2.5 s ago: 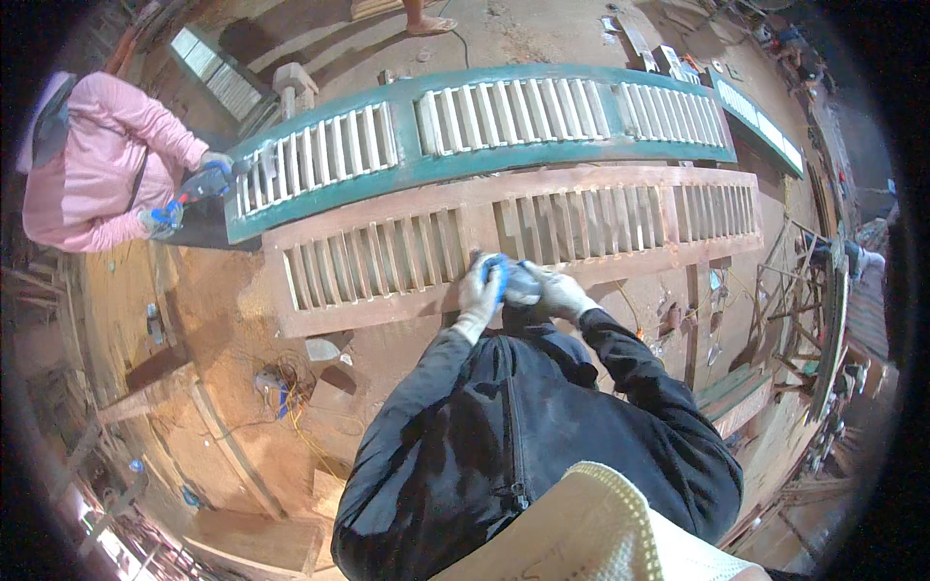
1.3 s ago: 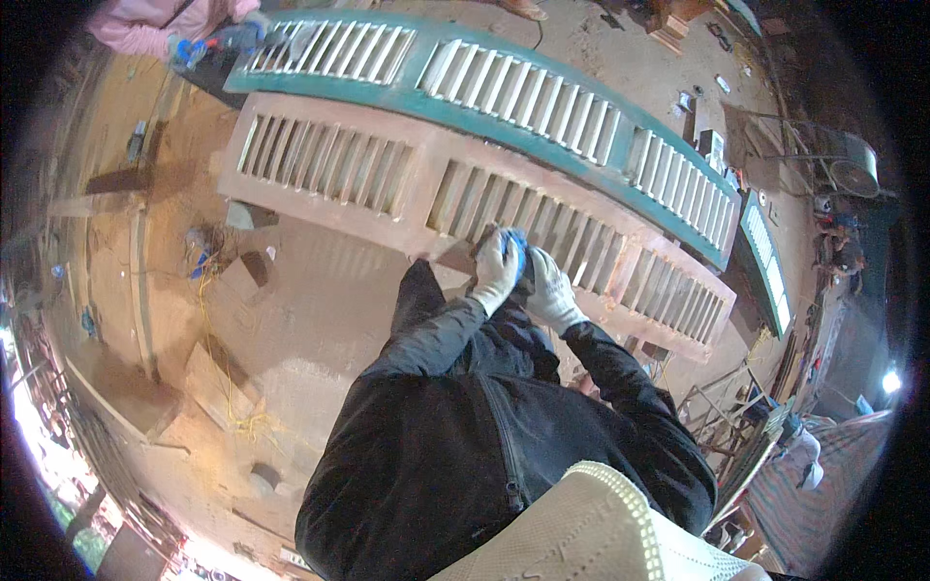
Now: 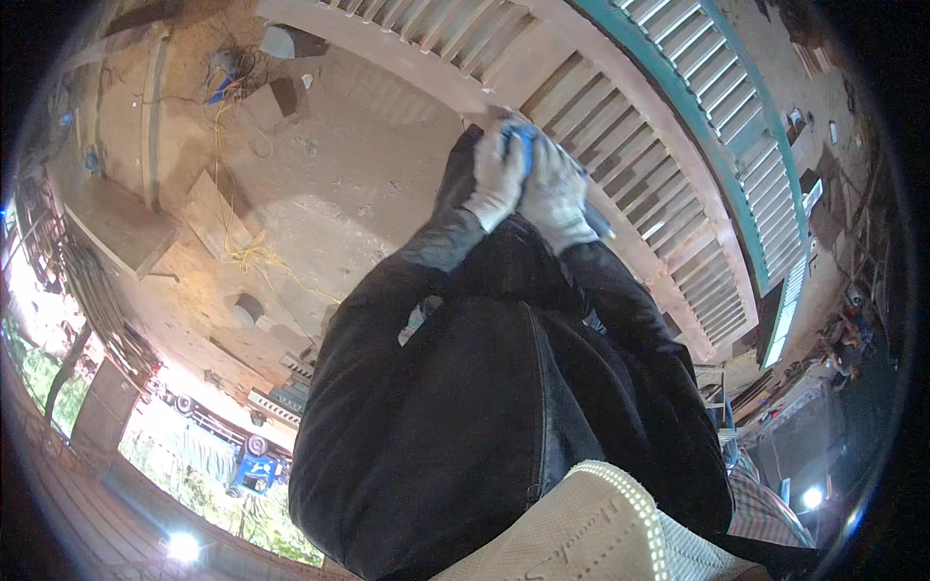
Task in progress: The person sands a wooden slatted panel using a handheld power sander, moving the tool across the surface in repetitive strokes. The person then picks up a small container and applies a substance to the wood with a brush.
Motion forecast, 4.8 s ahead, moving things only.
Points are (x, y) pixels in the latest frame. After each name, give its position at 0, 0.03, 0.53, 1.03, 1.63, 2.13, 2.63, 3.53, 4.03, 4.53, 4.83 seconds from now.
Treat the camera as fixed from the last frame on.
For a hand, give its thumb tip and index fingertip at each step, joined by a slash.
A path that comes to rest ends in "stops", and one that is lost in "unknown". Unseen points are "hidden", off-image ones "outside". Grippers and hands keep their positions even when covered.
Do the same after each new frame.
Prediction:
handheld power sander: (532, 163) (513, 151) (443, 96) (571, 194) (570, 173) (582, 171) (583, 162) (434, 78) (574, 201) (640, 63) (575, 141)
left hand: (528, 137)/(529, 134) (506, 123)/(508, 122) (413, 52)/(419, 49) (571, 162)/(569, 157) (568, 138)/(563, 141) (578, 136)/(573, 143) (577, 123)/(570, 128) (413, 41)/(415, 41) (577, 182)/(574, 167) (666, 37)/(655, 30) (596, 114)/(598, 107)
right hand: (527, 173)/(539, 142) (509, 161)/(519, 129) (437, 111)/(445, 65) (566, 223)/(586, 178) (561, 207)/(585, 161) (576, 210)/(594, 170) (580, 197)/(599, 178) (450, 111)/(467, 77) (566, 218)/(590, 183) (622, 80)/(647, 71) (551, 146)/(592, 136)

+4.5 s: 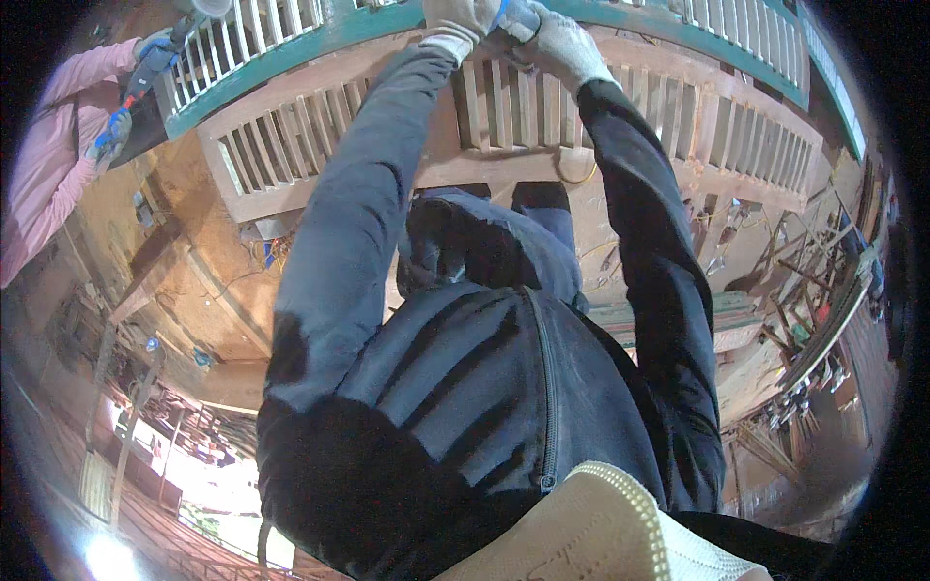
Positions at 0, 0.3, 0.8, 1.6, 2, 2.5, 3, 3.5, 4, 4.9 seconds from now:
handheld power sander: (514, 23) (528, 142) (546, 187) (574, 150) (564, 105) (503, 160) (517, 92) (454, 89) (452, 16) (650, 33)
left hand: outside (519, 111)/(517, 99) (553, 217)/(538, 154) (591, 174)/(566, 108) (587, 139)/(556, 72) (510, 163)/(469, 124) (520, 63)/(487, 45) (434, 58)/(429, 58) (436, 2)/(439, 11) (645, 24)/(636, 27)
right hand: (519, 51)/(530, 19) (516, 158)/(543, 117) (531, 219)/(546, 193) (555, 176)/(550, 161) (553, 141)/(544, 145) (511, 195)/(539, 148) (495, 105)/(527, 75) (451, 112)/(472, 71) (468, 37)/(443, 6) (650, 52)/(641, 22)

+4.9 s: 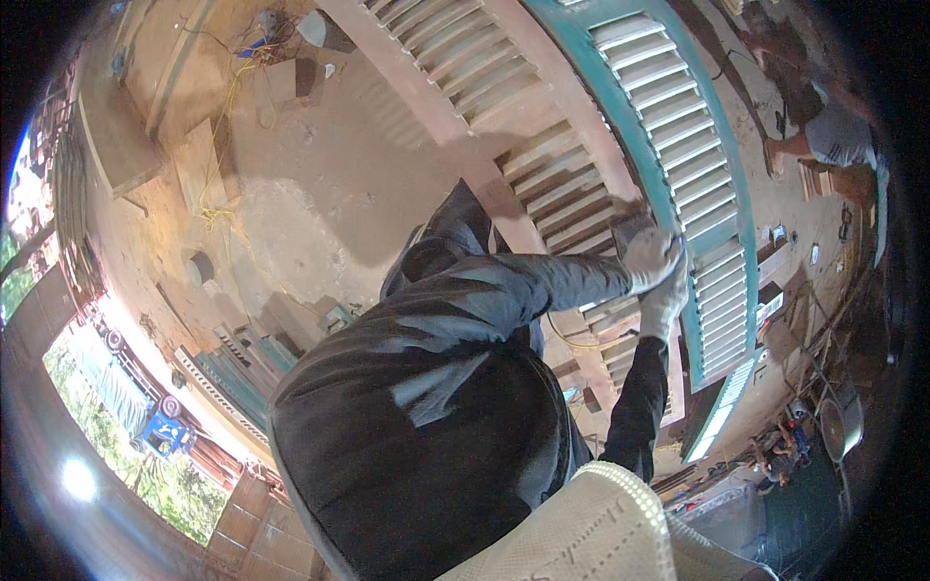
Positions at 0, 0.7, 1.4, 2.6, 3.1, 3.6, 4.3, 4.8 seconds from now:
handheld power sander: (671, 250) (536, 51) (690, 290) (583, 126) (700, 303) (635, 191) (645, 190) (686, 315)
left hand: (677, 243)/(670, 239) (524, 17)/(525, 29) (693, 267)/(685, 263) (591, 82)/(582, 87) (708, 284)/(696, 278) (637, 149)/(627, 153) (651, 151)/(640, 151) (695, 301)/(687, 295)
right hand: (656, 257)/(674, 240) (537, 56)/(541, 27) (684, 293)/(697, 275) (595, 132)/(611, 112) (692, 302)/(707, 289) (633, 189)/(651, 165) (649, 194)/(660, 177) (676, 314)/(696, 304)

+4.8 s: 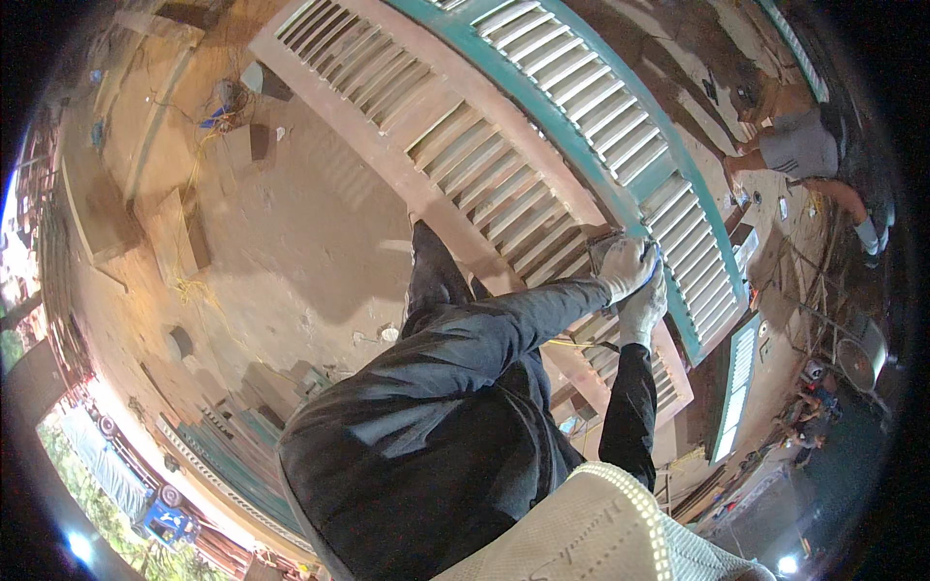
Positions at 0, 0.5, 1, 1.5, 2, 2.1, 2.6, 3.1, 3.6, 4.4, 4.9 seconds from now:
handheld power sander: (650, 264) (536, 141) (584, 160) (649, 265) (484, 117) (454, 101) (576, 269) (524, 239) (427, 131) (520, 196) (499, 221)
left hand: (653, 245)/(643, 245) (524, 106)/(522, 121) (582, 125)/(575, 136) (647, 244)/(637, 249) (474, 74)/(478, 82) (439, 69)/(448, 79) (580, 233)/(574, 234) (523, 205)/(518, 204) (370, 69)/(381, 74) (536, 159)/(527, 163) (518, 229)/(513, 186)
right hand: (637, 265)/(656, 249) (528, 141)/(537, 116) (588, 159)/(594, 139) (637, 268)/(651, 246) (491, 106)/(498, 90) (457, 105)/(465, 83) (569, 267)/(589, 243) (516, 245)/(535, 209) (385, 100)/(393, 92) (487, 217)/(547, 203) (456, 238)/(491, 242)

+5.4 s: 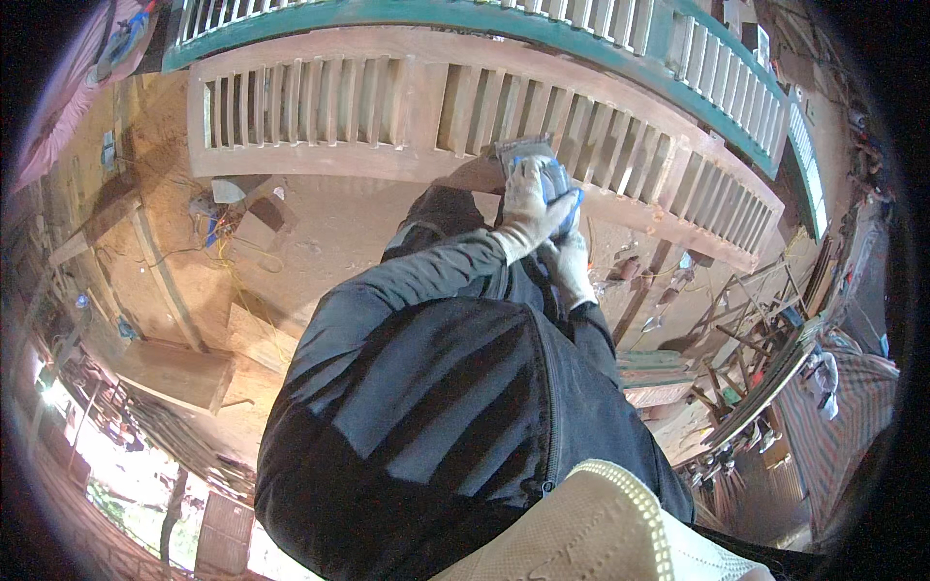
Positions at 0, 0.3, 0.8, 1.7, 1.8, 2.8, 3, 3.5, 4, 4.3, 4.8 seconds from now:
handheld power sander: (552, 186) (516, 130) (481, 162) (542, 179) (527, 175) (606, 185) (526, 172) (589, 189) (606, 205) (453, 175) (495, 197)
left hand: (575, 192)/(547, 157) (514, 115)/(494, 90) (468, 122)/(461, 121) (522, 153)/(516, 152) (501, 151)/(496, 151) (603, 165)/(593, 163) (509, 144)/(503, 146) (569, 166)/(559, 164) (594, 190)/(590, 183) (412, 157)/(412, 151) (463, 170)/(450, 161)
right hand: (535, 232)/(555, 211) (506, 171)/(525, 128) (515, 185)/(506, 132) (549, 203)/(541, 150) (535, 202)/(525, 148) (607, 212)/(608, 161) (532, 196)/(526, 141) (584, 213)/(584, 167) (604, 226)/(607, 178) (470, 198)/(459, 152) (516, 217)/(513, 172)

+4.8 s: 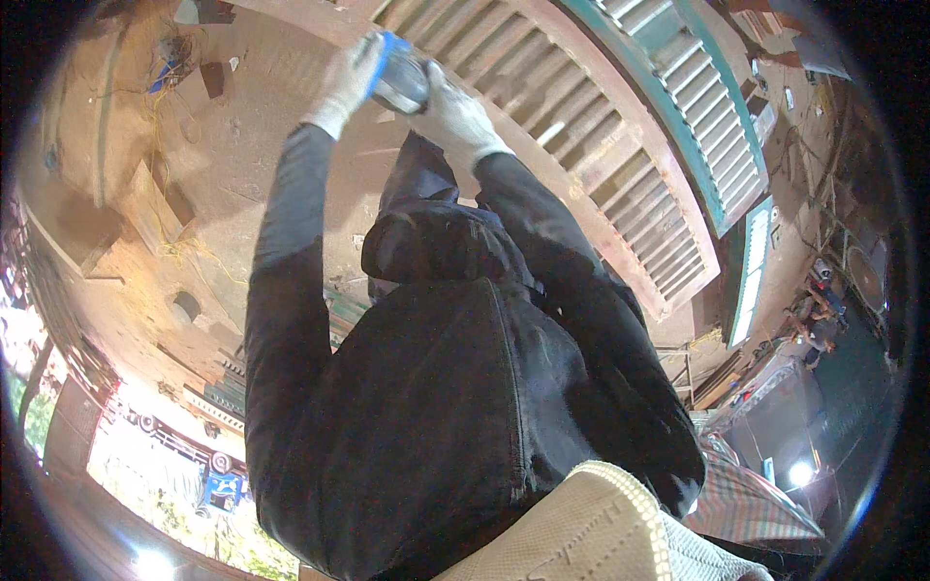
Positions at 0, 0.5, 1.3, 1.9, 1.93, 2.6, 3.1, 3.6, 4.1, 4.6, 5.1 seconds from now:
handheld power sander: (401, 81) (618, 239) (532, 192) (549, 219) (552, 223) (575, 254) (583, 197) (608, 184) (570, 231) (624, 137) (568, 205)
left hand: (382, 39)/(377, 37) (627, 219)/(622, 215) (524, 159)/(520, 150) (550, 199)/(557, 191) (554, 203)/(561, 196) (573, 228)/(577, 224) (587, 182)/(587, 175) (619, 161)/(611, 154) (584, 205)/(583, 201) (644, 108)/(645, 108) (582, 207)/(587, 182)
right hand: (411, 107)/(432, 65) (597, 260)/(633, 229) (528, 207)/(542, 175) (543, 238)/(561, 198) (547, 242)/(565, 202) (566, 265)/(581, 229) (568, 220)/(594, 186) (591, 190)/(617, 169) (557, 243)/(582, 208) (662, 118)/(670, 115) (549, 204)/(595, 191)

